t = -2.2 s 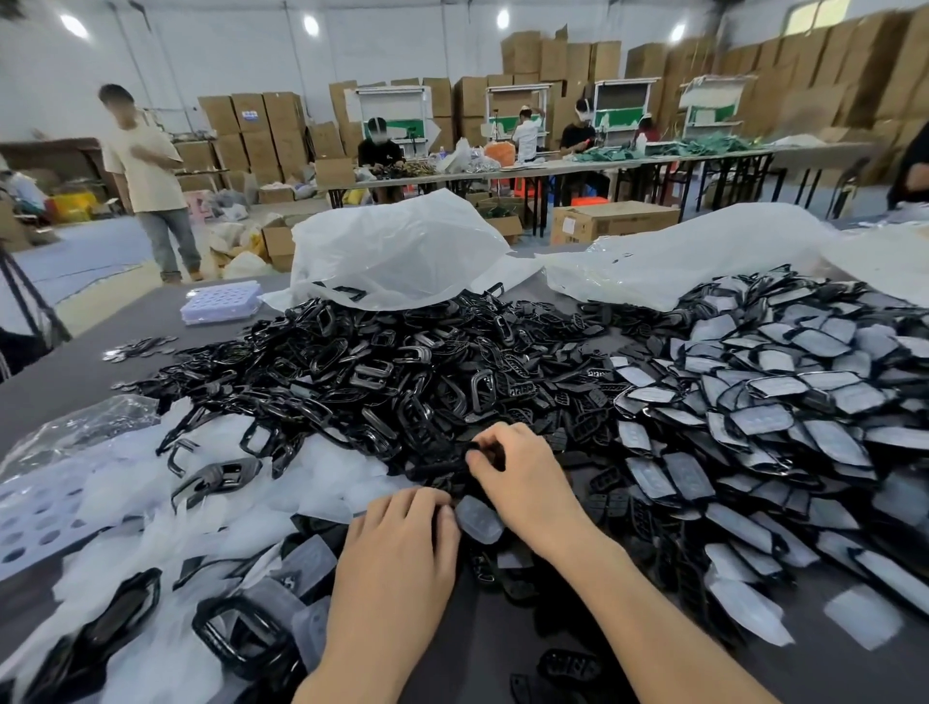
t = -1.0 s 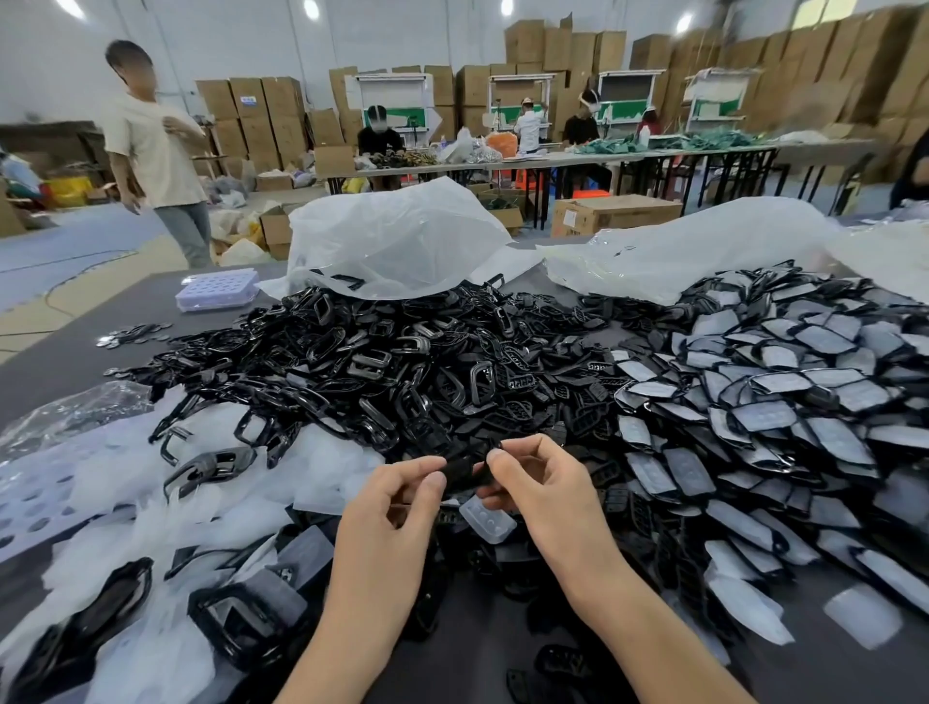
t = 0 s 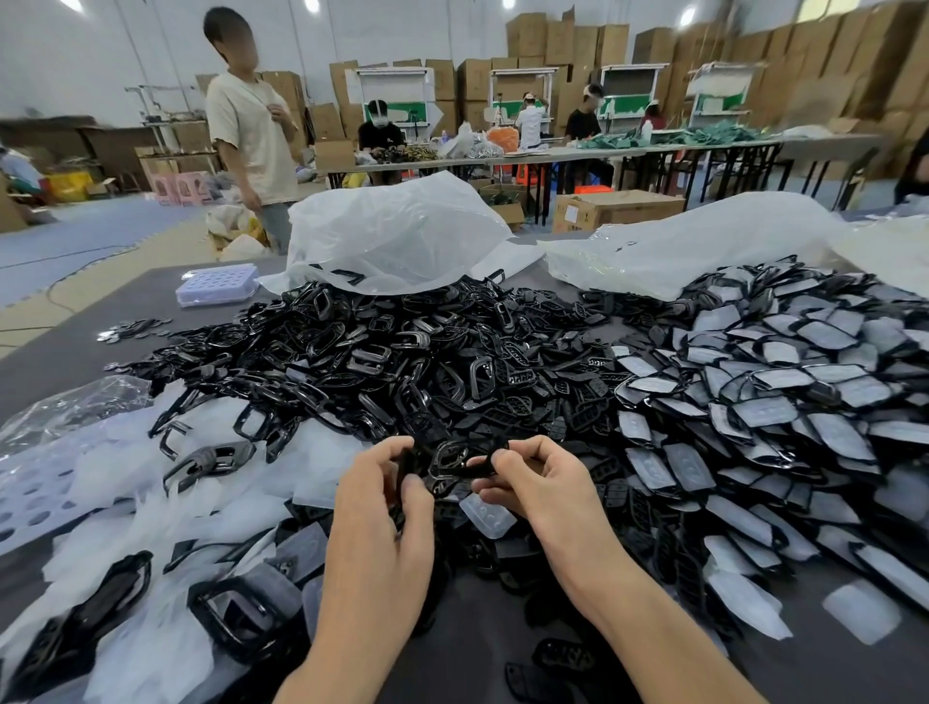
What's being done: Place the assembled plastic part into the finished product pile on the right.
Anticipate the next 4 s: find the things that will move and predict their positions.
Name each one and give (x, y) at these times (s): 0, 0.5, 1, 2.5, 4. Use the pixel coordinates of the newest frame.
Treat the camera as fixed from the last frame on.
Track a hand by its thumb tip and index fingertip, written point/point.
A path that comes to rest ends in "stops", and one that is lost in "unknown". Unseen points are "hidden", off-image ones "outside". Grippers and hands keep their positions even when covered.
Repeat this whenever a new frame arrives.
black plastic key fob frame: (462, 460) (449, 460) (454, 469) (533, 422) (468, 465)
black plastic button insert: (412, 464) (448, 462) (448, 471) (523, 417) hidden
translucent silicone cover: hidden hidden hidden (468, 496) (456, 469)
left hand: (417, 478)/(421, 446) (429, 468)/(428, 461) (432, 477)/(442, 468) (451, 501)/(482, 472) (433, 477)/(444, 468)
right hand: (491, 456)/(492, 455) (469, 459)/(476, 460) (455, 473)/(456, 460) (531, 421)/(535, 415) (465, 459)/(455, 442)

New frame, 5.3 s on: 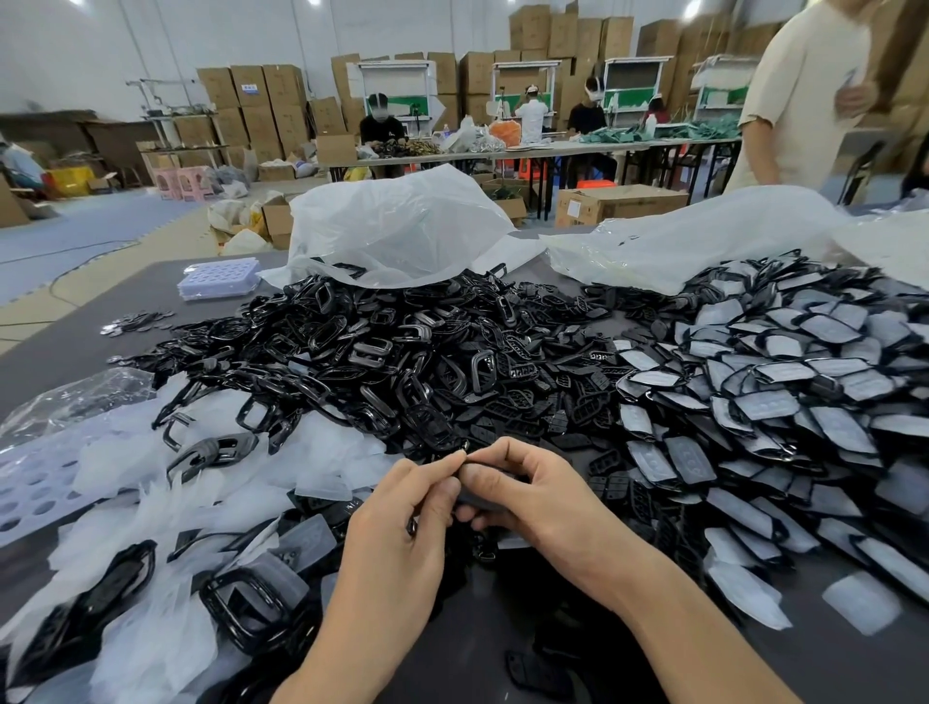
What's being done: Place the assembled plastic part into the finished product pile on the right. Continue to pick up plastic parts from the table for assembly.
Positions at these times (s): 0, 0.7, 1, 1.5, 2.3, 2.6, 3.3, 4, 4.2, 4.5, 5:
black plastic key fob frame: (473, 483) (503, 471) (506, 468) (468, 469) (666, 361) hidden hidden hidden hidden hidden hidden
translucent silicone cover: (470, 488) (505, 474) (507, 471) (463, 471) (663, 357) hidden hidden hidden hidden hidden hidden
black plastic key fob frame: hidden hidden hidden hidden hidden hidden hidden (548, 398) (557, 401) (539, 408) (525, 410)
left hand: (452, 486)/(478, 456) (497, 543)/(532, 504) (489, 525)/(521, 483) (436, 474)/(445, 466) (448, 489)/(459, 461) (464, 502)/(481, 475) (442, 436)/(442, 424) (483, 441)/(497, 407) (483, 439)/(505, 407) (475, 467)/(479, 442) (493, 449)/(505, 417)
right hand: (458, 471)/(458, 469) (489, 448)/(513, 462) (486, 442)/(511, 454) (453, 464)/(448, 446) (669, 370)/(672, 352) (676, 371)/(735, 341) (531, 443)/(517, 407) (576, 406)/(562, 388) (582, 408)/(567, 391) (573, 409)/(558, 393) (558, 412)/(543, 396)

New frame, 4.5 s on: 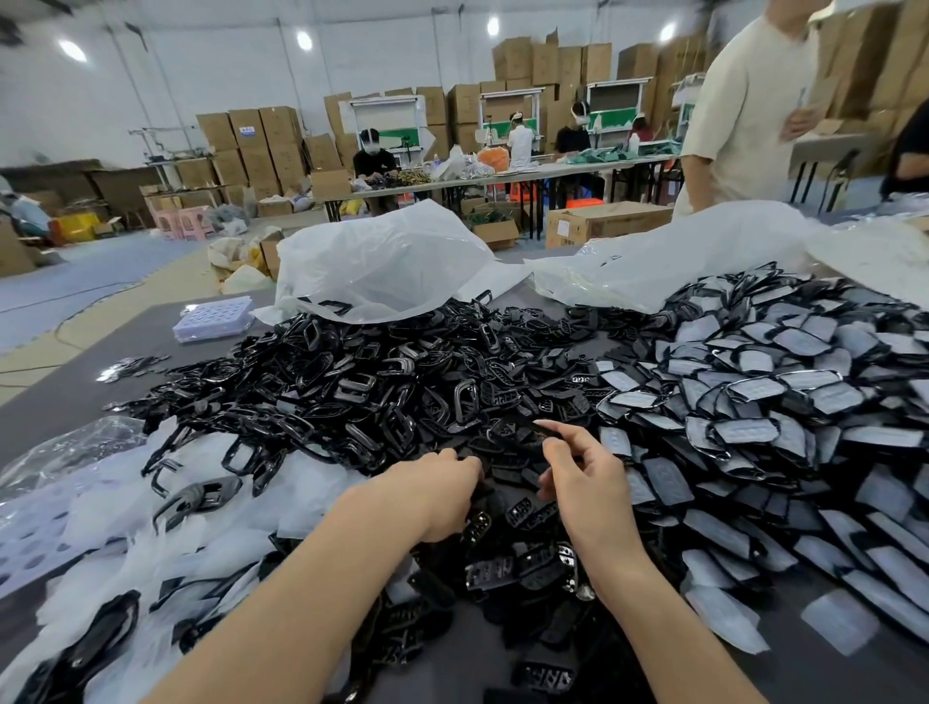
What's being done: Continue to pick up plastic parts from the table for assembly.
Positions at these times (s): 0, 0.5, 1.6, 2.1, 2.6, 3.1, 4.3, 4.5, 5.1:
black plastic key fob frame: (515, 435) (502, 438) (452, 485) (451, 493) (517, 444) (506, 444) (504, 447) (477, 451) (469, 457)
black plastic button insert: hidden (467, 468) (444, 488) (444, 496) (506, 442) (495, 443) (493, 446) (468, 451) (460, 456)
translucent silicone cover: hidden hidden hidden hidden hidden hidden (412, 492) (432, 479) (451, 498)
left hand: (459, 497)/(464, 470) (469, 480)/(478, 448) (443, 495)/(439, 488) (443, 496)/(440, 483) (391, 522)/(384, 500) (360, 525)/(370, 504) (403, 492)/(401, 514) (408, 480)/(418, 530) (436, 499)/(447, 484)
right hand: (549, 435)/(533, 421) (534, 439)/(518, 424) (467, 482)/(446, 458) (468, 472)/(451, 457) (526, 438)/(521, 432) (515, 439)/(512, 434) (510, 441)/(505, 434) (483, 452)/(469, 447) (476, 453)/(456, 449)

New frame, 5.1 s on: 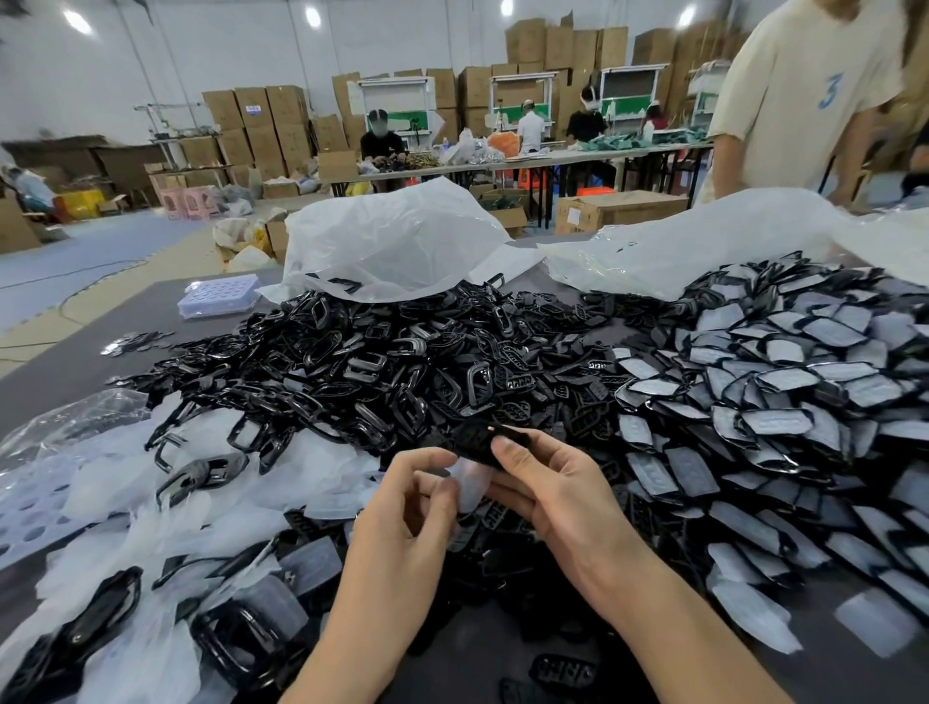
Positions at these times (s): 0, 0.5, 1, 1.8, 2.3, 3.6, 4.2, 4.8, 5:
black plastic key fob frame: (488, 441) (495, 442) (488, 460) (462, 468) (470, 464) (510, 486) (515, 478) (478, 489) (468, 472)
translucent silicone cover: (467, 483) (481, 485) (461, 476) (455, 469) (462, 467) (513, 489) (516, 479) (478, 492) (465, 473)
left hand: (451, 484)/(464, 469) (472, 490)/(484, 473) (440, 467)/(445, 462) (428, 466)/(437, 451) (441, 472)/(451, 466) (479, 517)/(510, 479) (482, 516)/(514, 471) (461, 484)/(470, 469) (440, 477)/(447, 471)
right hand: (495, 437)/(473, 433) (500, 442)/(490, 434) (472, 461)/(475, 453) (459, 469)/(457, 448) (479, 453)/(461, 447) (492, 457)/(523, 476) (500, 450)/(525, 463) (458, 474)/(451, 466) (467, 466)/(456, 451)

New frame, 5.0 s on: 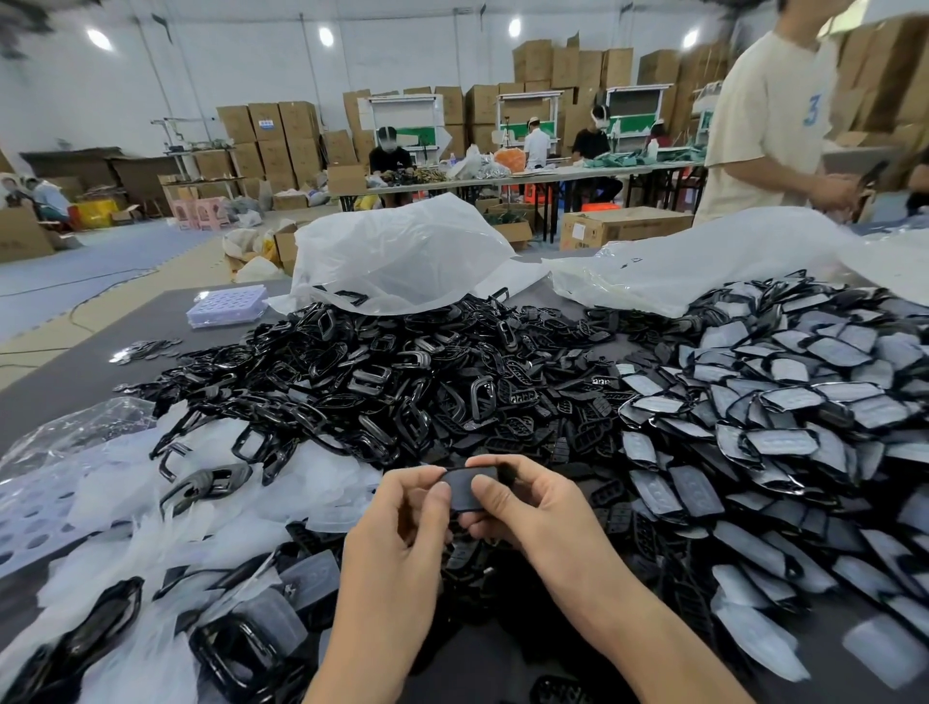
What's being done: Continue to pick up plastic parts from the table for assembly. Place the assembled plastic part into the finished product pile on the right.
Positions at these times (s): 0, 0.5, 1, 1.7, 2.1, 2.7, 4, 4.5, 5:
black plastic key fob frame: (470, 486) (475, 489) (508, 458) hidden hidden hidden hidden hidden hidden
translucent silicone cover: (467, 488) (468, 492) (502, 456) hidden hidden hidden hidden hidden hidden
black plastic key fob frame: hidden hidden hidden hidden hidden (427, 408) (482, 490) (480, 462) (473, 475)
left hand: (443, 491)/(450, 485) (450, 501)/(454, 487) (451, 503)/(460, 471) (434, 483)/(428, 451) (451, 440)/(427, 390) (432, 406)/(436, 400) (452, 459)/(465, 480) (462, 462)/(461, 474) (459, 477)/(467, 453)
right hand: (469, 481)/(459, 466) (483, 475)/(467, 473) (524, 449)/(515, 445) (508, 471)/(499, 427) (522, 467)/(507, 437) (523, 459)/(512, 431) (531, 443)/(530, 440) (505, 458)/(493, 446) (495, 459)/(475, 448)

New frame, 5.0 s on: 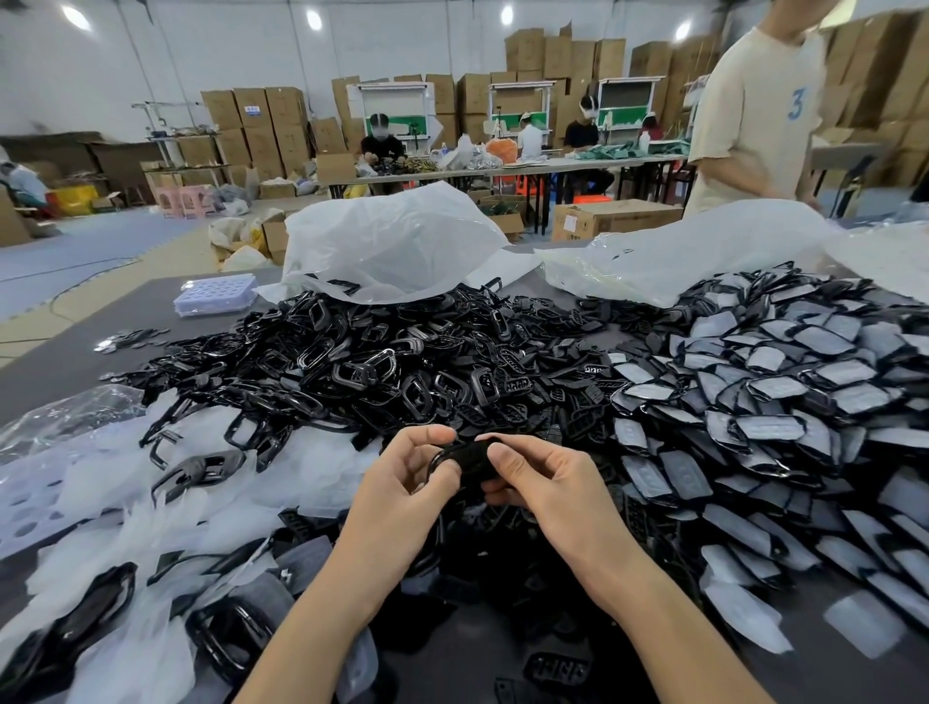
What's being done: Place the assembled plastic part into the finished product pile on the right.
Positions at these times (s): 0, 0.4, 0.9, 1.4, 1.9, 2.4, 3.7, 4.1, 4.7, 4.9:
black plastic key fob frame: (467, 460) (466, 467) (472, 455) (486, 460) (488, 459) (485, 454) (502, 450) (503, 445) (479, 447) (481, 448)
black plastic button insert: (464, 460) (464, 469) (469, 456) (477, 462) (478, 460) (479, 454) (490, 449) (491, 443) (469, 446) (471, 446)
translucent silicone cover: hidden hidden hidden hidden hidden hidden hidden (327, 429) (456, 484) (460, 482)
left hand: (454, 462)/(462, 438) (458, 479)/(470, 446) (451, 461)/(461, 446) (462, 460)/(477, 444) (460, 454)/(480, 442) (453, 443)/(474, 432) (334, 456)/(321, 440) (329, 427)/(346, 425) (416, 460)/(443, 451) (403, 474)/(438, 457)
right hand: (489, 445)/(470, 433) (490, 443)/(467, 437) (498, 436)/(477, 432) (484, 462)/(483, 448) (482, 458)/(482, 448) (497, 446)/(489, 440) (499, 444)/(504, 441) (501, 442)/(505, 437) (483, 449)/(479, 440) (484, 448)/(480, 440)

